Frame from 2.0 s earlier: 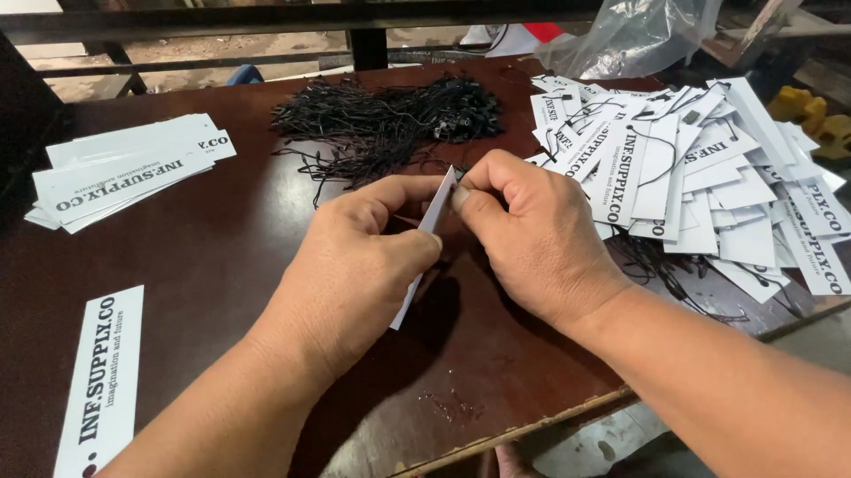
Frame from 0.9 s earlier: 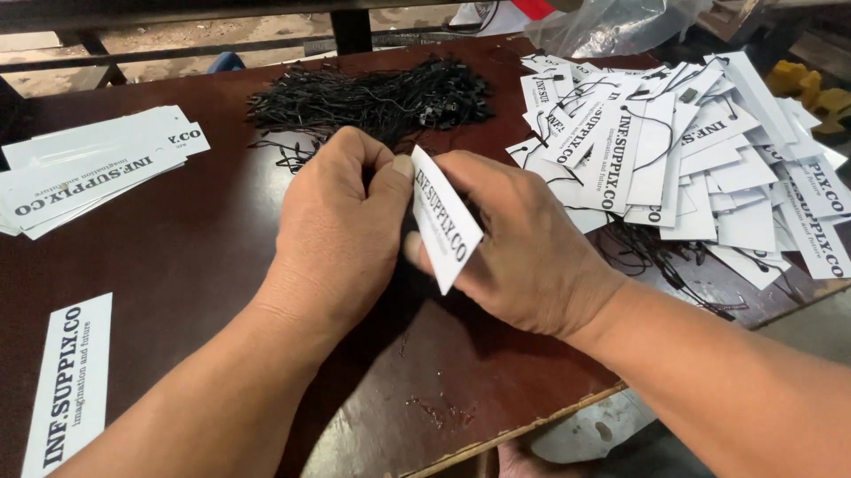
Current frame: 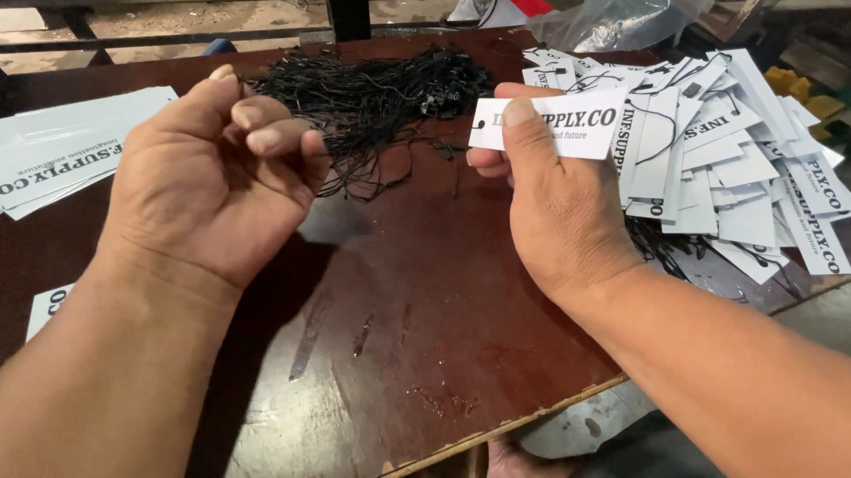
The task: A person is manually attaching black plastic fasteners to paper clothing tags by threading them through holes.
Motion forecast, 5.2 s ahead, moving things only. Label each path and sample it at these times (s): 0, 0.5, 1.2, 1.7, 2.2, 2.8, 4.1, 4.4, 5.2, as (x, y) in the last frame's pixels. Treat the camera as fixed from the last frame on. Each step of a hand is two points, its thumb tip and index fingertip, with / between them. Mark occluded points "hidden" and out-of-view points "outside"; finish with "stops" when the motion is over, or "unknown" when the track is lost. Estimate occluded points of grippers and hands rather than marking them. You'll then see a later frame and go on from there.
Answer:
white printed paper tag: (548, 125) (565, 119) (596, 115) (584, 118) (689, 44) hidden (736, 119) stops
black string fastener: (476, 126) (496, 118) (522, 107) (507, 131) (546, 93) hidden hidden hidden hidden
black string fastener: hidden hidden hidden hidden hidden hidden (417, 138) (425, 145) (433, 131)
left hand: (237, 74)/(219, 108) (309, 105)/(276, 137) (410, 164)/(390, 182) (405, 162)/(380, 179) (381, 145)/(359, 151) (364, 138)/(342, 135) (380, 146)/(390, 101) (411, 163)/(405, 177) (295, 110)/(306, 124)
right hand: (528, 105)/(500, 94) (549, 106)/(529, 86) (554, 100)/(500, 145) (555, 100)/(518, 120) (600, 57)/(596, 69) (664, 44)/(646, 41) (451, 103)/(455, 112) (449, 133)/(444, 131) (576, 140)/(565, 122)

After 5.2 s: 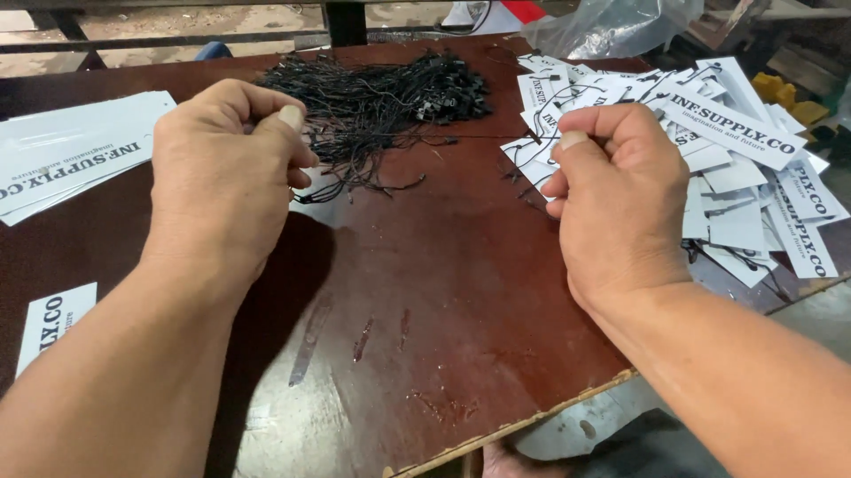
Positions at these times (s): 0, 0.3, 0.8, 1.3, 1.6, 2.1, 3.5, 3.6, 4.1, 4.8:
white printed paper tag: (73, 159) (73, 159) (73, 159) (73, 159) (73, 159) (73, 159) (73, 159) (73, 159) (110, 138) (181, 145)
black string fastener: (432, 137) (410, 143) (426, 184) (439, 192) (432, 194) (428, 190) (452, 211) (441, 231) stops
left hand: (295, 116)/(306, 129) (298, 104)/(303, 137) (424, 150)/(417, 96) (431, 166)/(422, 195) (423, 162)/(415, 197) (420, 169)/(404, 212) (435, 200)/(415, 226) (408, 186)/(406, 200) (112, 160)/(79, 135) (178, 141)/(196, 135)
right hand: (573, 146)/(562, 129) (531, 162)/(513, 153) (411, 204)/(419, 190) (442, 180)/(448, 198) (444, 181)/(448, 200) (427, 196)/(436, 184) (462, 177)/(457, 191) (464, 173)/(454, 189) (471, 173)/(461, 191) (461, 175)/(450, 195)

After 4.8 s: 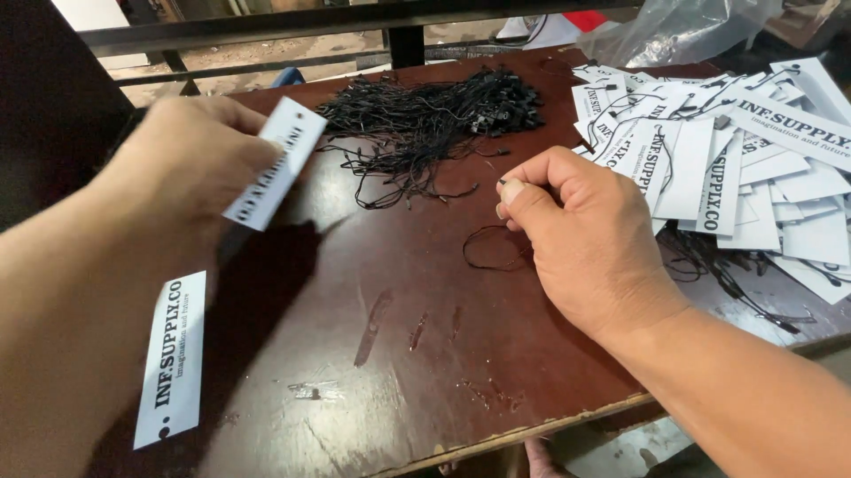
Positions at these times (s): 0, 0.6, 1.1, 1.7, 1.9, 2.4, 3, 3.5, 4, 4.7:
white printed paper tag: (274, 163) (463, 247) (456, 244) (451, 249) (450, 250) (449, 249) (460, 257) (498, 253) (515, 193) (471, 248)
left hand: (272, 160)/(285, 154) (453, 262)/(503, 192) (449, 270)/(497, 195) (451, 274)/(493, 200) (449, 273)/(491, 202) (450, 273)/(491, 200) (461, 285)/(503, 210) (457, 224)/(475, 221) (492, 186)/(489, 196) (487, 182)/(475, 201)
right hand: (512, 188)/(502, 206) (504, 194)/(503, 216) (500, 194)/(501, 215) (493, 195)/(494, 214) (493, 195)/(494, 215) (489, 197)/(492, 216) (494, 196)/(500, 219) (492, 210)/(489, 232) (503, 199)/(506, 218) (499, 200)/(495, 224)

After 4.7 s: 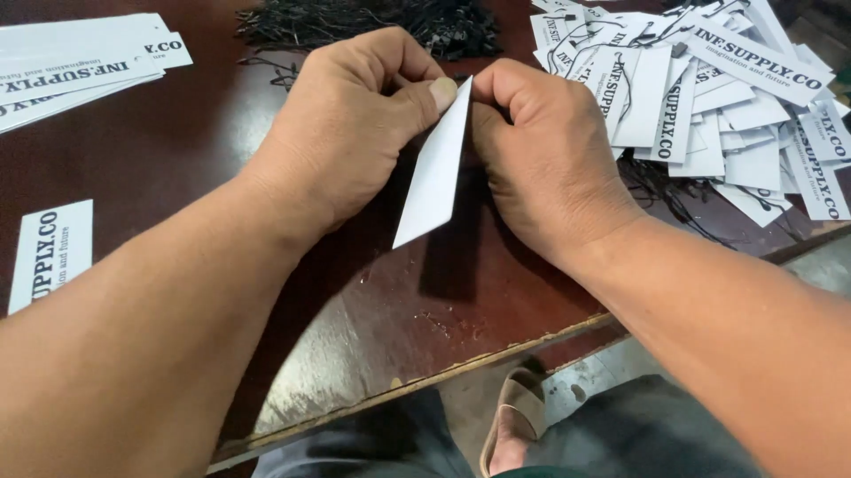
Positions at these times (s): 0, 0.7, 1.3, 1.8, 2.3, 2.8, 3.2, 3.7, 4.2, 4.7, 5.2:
white printed paper tag: (435, 165) (443, 179) (422, 176) (495, 123) (529, 114) (482, 169) (483, 127) (493, 93) (502, 75) (516, 76) (512, 71)
black string fastener: hidden hidden hidden hidden hidden (441, 109) (454, 56) (461, 32) (477, 18) (492, 12) (491, 19)
left hand: (452, 88)/(439, 108) (447, 91)/(431, 109) (442, 77)/(433, 115) (442, 89)/(426, 114) (439, 89)/(422, 111) (420, 75)/(400, 82) (345, 29)/(349, 51) (323, 29)/(325, 39) (368, 70)/(382, 89) (280, 61)/(283, 55) (269, 91)/(263, 124)
right hand: (466, 110)/(461, 138) (454, 108)/(463, 145) (460, 101)/(472, 122) (464, 119)/(476, 135) (468, 110)/(469, 124) (456, 126)/(431, 135) (476, 96)/(471, 108) (489, 79)/(497, 93) (498, 108)/(498, 82) (506, 101)/(514, 78) (527, 86)/(542, 55)

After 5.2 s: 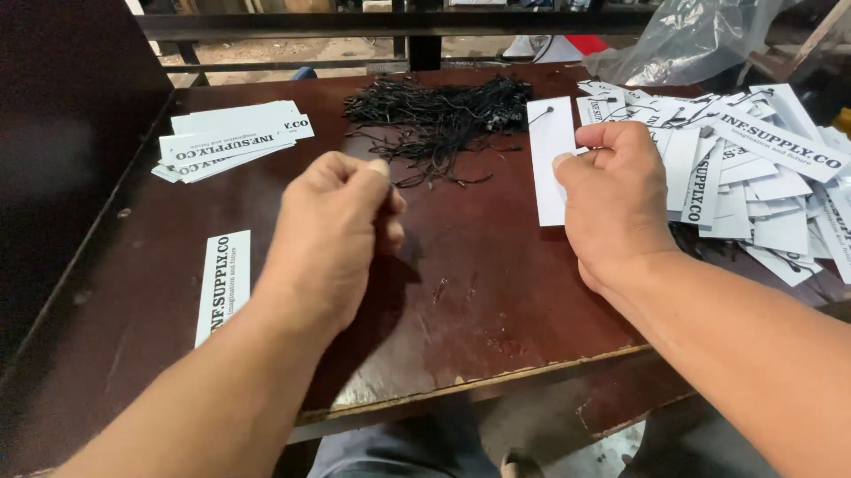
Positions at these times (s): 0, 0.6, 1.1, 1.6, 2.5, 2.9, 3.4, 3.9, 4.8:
white printed paper tag: (552, 161) (560, 157) (698, 94) (738, 129) (726, 135) stops
black string fastener: (540, 116) (563, 123) (679, 88) (714, 144) hidden hidden hidden (705, 150) (705, 150)
black string fastener: hidden hidden hidden hidden (502, 157) (560, 166) (581, 148) (543, 128) (502, 191)
left hand: (385, 167)/(381, 187) (473, 254)/(486, 247) (470, 249)/(473, 214) (466, 247)/(463, 236) (459, 239)/(462, 230) (456, 224)/(457, 193) (550, 150)/(552, 152) (460, 79)/(467, 85) (472, 138)/(457, 142)
right hand: (567, 163)/(580, 140) (565, 164)/(576, 139) (699, 110)/(713, 70) (764, 109)/(773, 77) (522, 144)/(525, 161) (564, 113)/(559, 113) (614, 141)/(611, 131) (641, 181)/(615, 180) (556, 157)/(538, 142)

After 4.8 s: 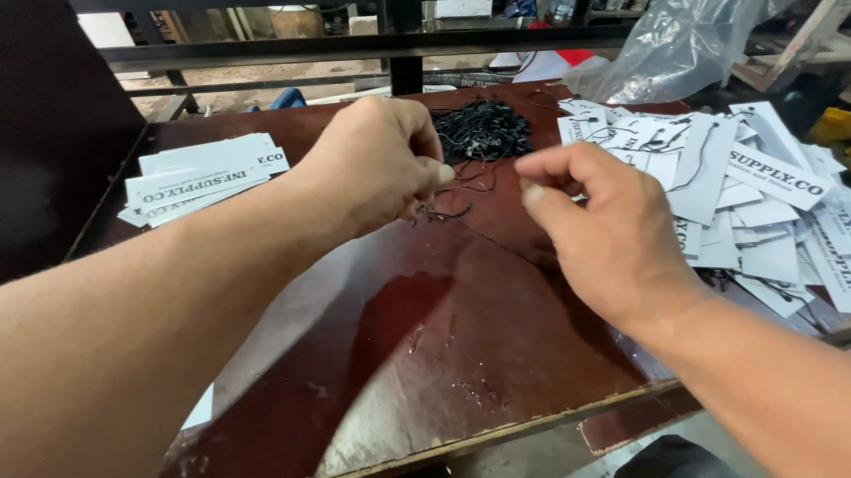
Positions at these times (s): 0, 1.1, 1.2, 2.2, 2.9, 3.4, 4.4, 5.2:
white printed paper tag: (197, 183) (197, 183) (199, 178) (220, 136) (448, 221) (454, 222) (468, 255) (482, 266)
black string fastener: (481, 228) (436, 250) (438, 250) (441, 250) (474, 231) (483, 217) (467, 213) (452, 206)
left hand: (449, 173)/(432, 180) (307, 166)/(305, 153) (248, 170)/(223, 157) (201, 114)/(196, 124) (436, 222)/(455, 188) (455, 231)/(483, 183) (458, 203)/(468, 208) (433, 194)/(433, 216)
right hand: (535, 192)/(517, 175) (438, 217)/(441, 233) (438, 219)/(443, 234) (440, 221)/(446, 236) (477, 189)/(477, 198) (489, 185)/(484, 197) (467, 199)/(462, 212) (465, 220)/(459, 239)

